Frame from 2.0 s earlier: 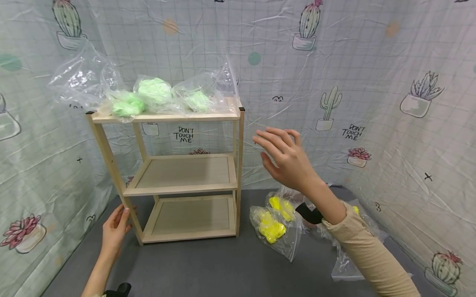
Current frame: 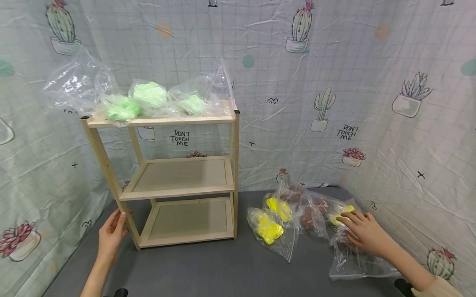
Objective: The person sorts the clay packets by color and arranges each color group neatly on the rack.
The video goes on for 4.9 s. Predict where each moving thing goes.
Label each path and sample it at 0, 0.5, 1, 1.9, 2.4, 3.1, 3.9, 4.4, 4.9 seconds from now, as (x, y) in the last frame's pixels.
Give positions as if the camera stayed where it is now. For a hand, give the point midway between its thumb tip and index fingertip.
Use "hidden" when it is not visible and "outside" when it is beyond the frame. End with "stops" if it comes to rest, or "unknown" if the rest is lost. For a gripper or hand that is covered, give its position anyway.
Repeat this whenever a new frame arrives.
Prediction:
right hand: (337, 226) (320, 225) (310, 232) (305, 226) (304, 225) (306, 224) (308, 222) (307, 224) (313, 219)

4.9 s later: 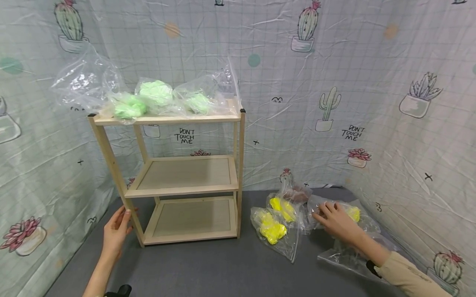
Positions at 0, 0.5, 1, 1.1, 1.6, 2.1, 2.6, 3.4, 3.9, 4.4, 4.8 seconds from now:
bag of brown clay: (322, 212) (329, 201) (314, 194) (312, 195) (300, 190) (291, 191) (253, 193) (205, 183) (202, 183) (201, 181) (199, 179)
right hand: (317, 219) (324, 209) (321, 207) (320, 208) (317, 215) (307, 220) (267, 225) (210, 205) (202, 197) (199, 201) (200, 197)

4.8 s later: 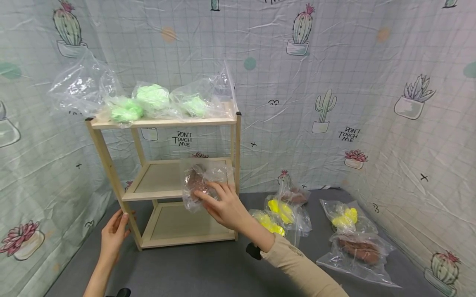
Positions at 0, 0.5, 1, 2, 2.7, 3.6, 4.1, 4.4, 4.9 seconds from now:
bag of brown clay: (197, 181) (187, 180) (164, 177) (150, 178) stops
right hand: (197, 199) (186, 195) (162, 192) (153, 194) (211, 202) (285, 192) (279, 195) (278, 198) (277, 202)

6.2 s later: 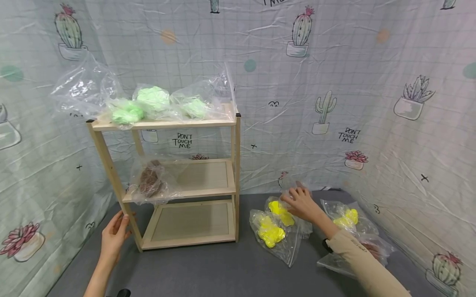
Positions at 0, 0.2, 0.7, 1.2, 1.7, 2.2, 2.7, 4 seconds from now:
bag of brown clay: (297, 194) (295, 192) (295, 194) (292, 196) (281, 199) (262, 194) (231, 190) (203, 180)
right hand: (283, 207) (282, 209) (281, 213) (283, 220) (277, 226) (261, 228) (231, 230) (200, 191)

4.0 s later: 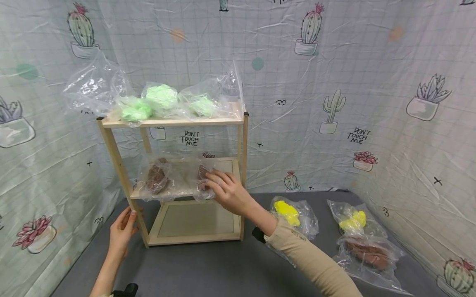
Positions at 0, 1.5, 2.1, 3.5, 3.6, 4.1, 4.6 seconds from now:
bag of brown clay: (209, 178) (192, 174) stops
right hand: (206, 189) (189, 190) (198, 194) (329, 224) (342, 227) (371, 246) (369, 256)

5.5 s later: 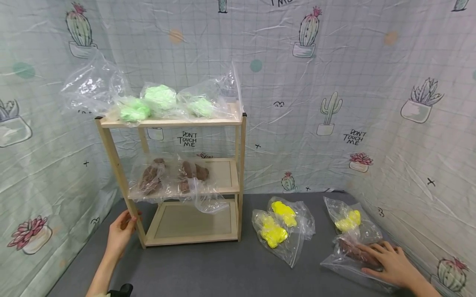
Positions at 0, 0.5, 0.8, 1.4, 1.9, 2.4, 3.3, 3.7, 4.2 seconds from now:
bag of brown clay: (361, 254) (358, 256) (354, 256) (340, 238) (321, 224) (294, 210) (228, 186) (222, 171) (215, 166)
right hand: (358, 259) (357, 260) (353, 261) (342, 241) (326, 231) (297, 216) (226, 192) (214, 173) (209, 162)

